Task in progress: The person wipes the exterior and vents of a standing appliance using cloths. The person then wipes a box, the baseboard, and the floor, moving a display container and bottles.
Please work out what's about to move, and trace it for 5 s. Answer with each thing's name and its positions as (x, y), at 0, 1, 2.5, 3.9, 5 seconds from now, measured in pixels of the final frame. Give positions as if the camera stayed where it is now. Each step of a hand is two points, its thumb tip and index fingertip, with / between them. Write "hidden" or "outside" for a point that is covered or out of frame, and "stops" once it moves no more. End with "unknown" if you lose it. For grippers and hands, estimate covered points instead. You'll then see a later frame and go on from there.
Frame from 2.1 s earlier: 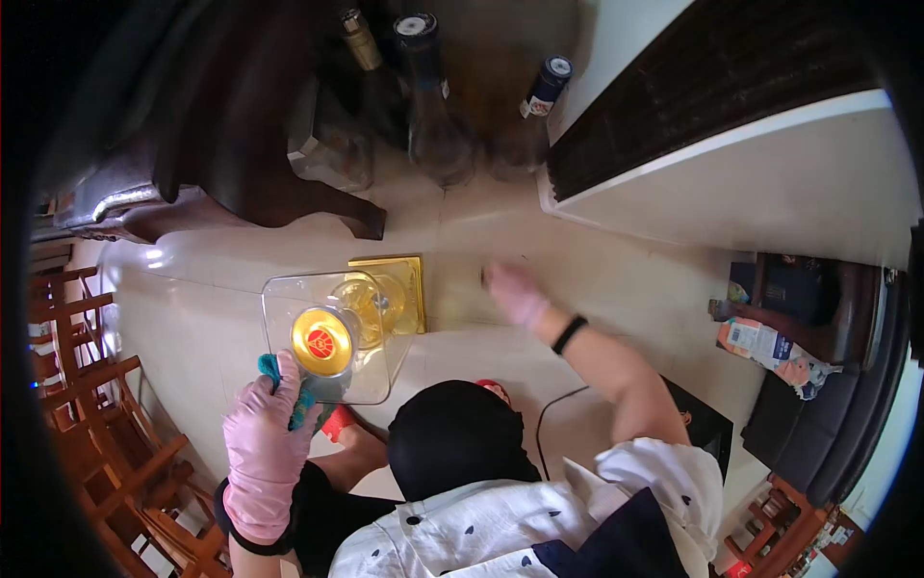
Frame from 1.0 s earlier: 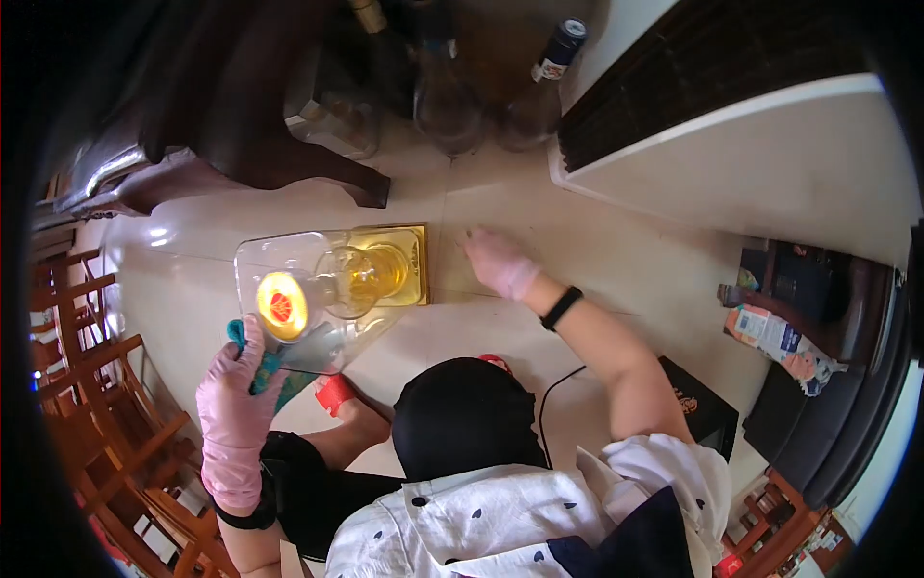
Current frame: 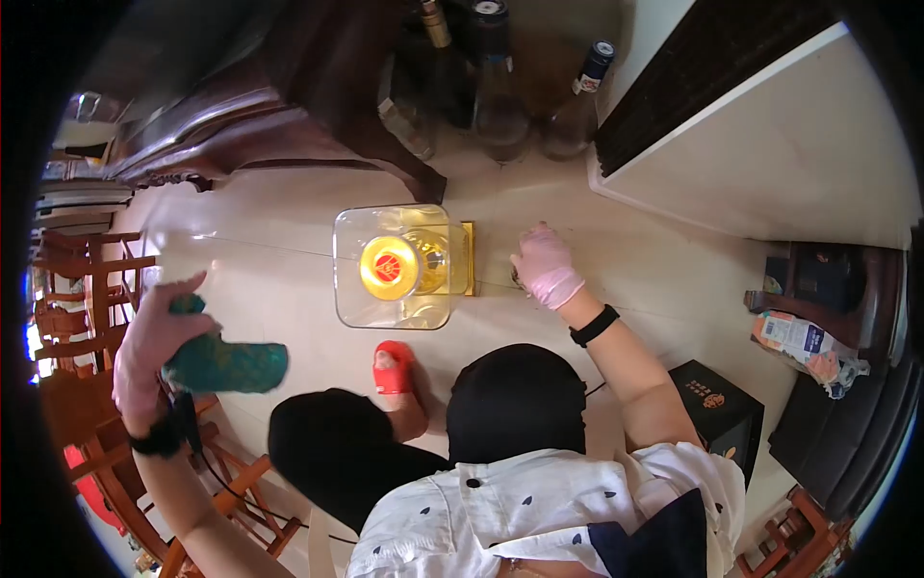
clear display container with gold base: (404, 264) (404, 264) (464, 269) (318, 299) (315, 278)
teal and yellow towel: (217, 358) (166, 238) (281, 38) stops
crumpled dirty white wipe: (520, 273) (532, 277) (532, 277) (532, 277) (573, 244)
left hand: (214, 326)/(206, 271) (89, 230)/(113, 190) (427, 290)/(402, 218) (298, 295)/(325, 289) (230, 320)/(211, 273)
right hand: (519, 257)/(525, 244) (548, 259)/(541, 267) (230, 71)/(228, 28) (374, 231)/(378, 249) (575, 247)/(572, 236)

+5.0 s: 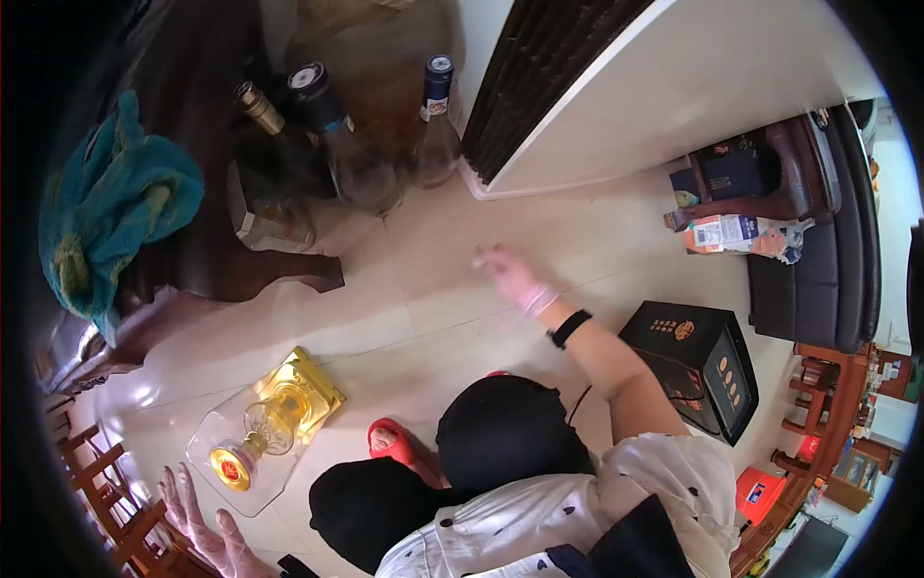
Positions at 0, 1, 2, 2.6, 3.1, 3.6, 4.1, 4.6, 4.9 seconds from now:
clear display container with gold base: (269, 428) (265, 426) (262, 434) (269, 426) (281, 428) (420, 279) (446, 215) stops
crumpled dirty white wipe: (482, 260) (393, 243) (444, 330) hidden hidden (463, 338) (463, 338) (454, 318) (502, 261)
left hand: (223, 507)/(180, 470) (248, 496)/(210, 462) (248, 487)/(198, 464) (252, 444)/(254, 426) (266, 439)/(277, 418) (359, 252)/(405, 245) (363, 223)/(400, 215) (306, 365)/(310, 359) (262, 452)/(276, 444)
right hand: (485, 262)/(478, 253) (389, 252)/(396, 259) (452, 333)/(441, 329) (292, 350)/(309, 352) (312, 338)/(296, 357) (440, 224)/(405, 247) (468, 198)/(443, 212) (465, 314)/(455, 307) (507, 254)/(506, 265)

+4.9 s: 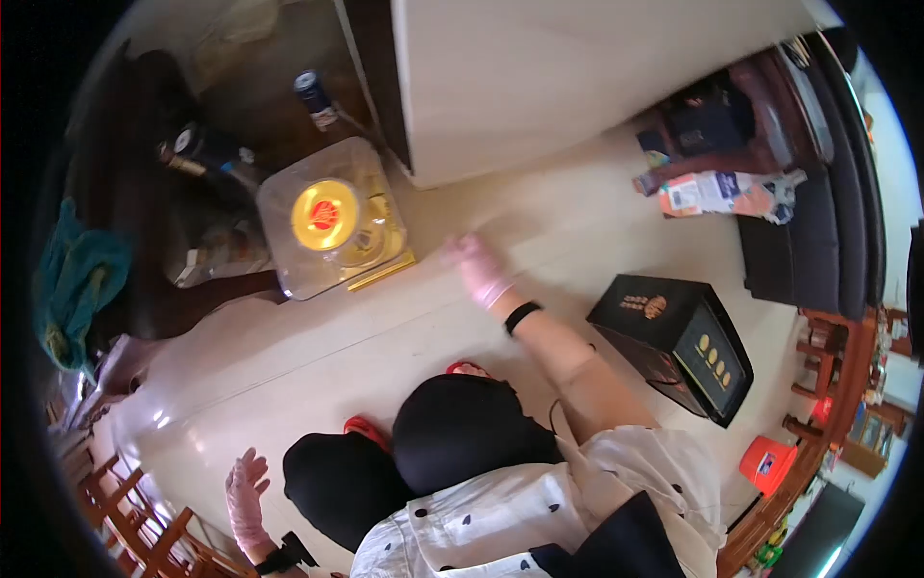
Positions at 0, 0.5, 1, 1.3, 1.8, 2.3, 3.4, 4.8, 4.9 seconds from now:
crumpled dirty white wipe: (453, 249) (493, 256) (577, 234) (471, 288) (425, 279) (439, 338) (393, 338) (471, 367) (468, 361)
left hand: (238, 458)/(253, 449) (232, 467)/(249, 458) (238, 475)/(253, 466) (235, 488)/(249, 478) (191, 534)/(201, 522) (171, 464)/(185, 456) (195, 486)/(206, 474) (205, 492)/(213, 477) (202, 488)/(211, 475)
right hand: (451, 243)/(453, 254) (494, 253)/(498, 258) (566, 234)/(555, 240) (477, 278)/(473, 281) (422, 285)/(422, 282) (436, 336)/(424, 331) (399, 346)/(391, 339) (463, 367)/(470, 365) (462, 369)/(468, 364)

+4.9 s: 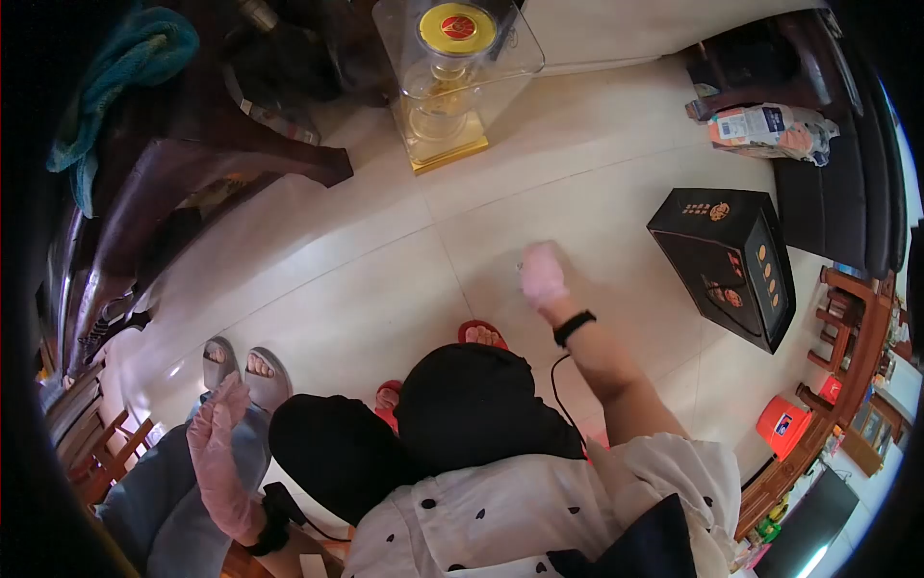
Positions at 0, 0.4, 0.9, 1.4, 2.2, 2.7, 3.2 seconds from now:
crumpled dirty white wipe: (525, 264) (481, 258) (399, 257) (502, 294) (743, 474) (827, 507) (812, 364)
left hand: (219, 397)/(232, 381) (224, 363)/(236, 347) (204, 345)/(218, 333) (233, 285)/(248, 281) (684, 563)/(598, 484) (793, 325)/(776, 307) (746, 204)/(727, 183)
right hand: (524, 267)/(530, 263) (473, 268)/(472, 260) (399, 268)/(393, 261) (509, 304)/(503, 303) (761, 461)/(757, 434) (835, 498)/(836, 481) (816, 361)/(810, 355)

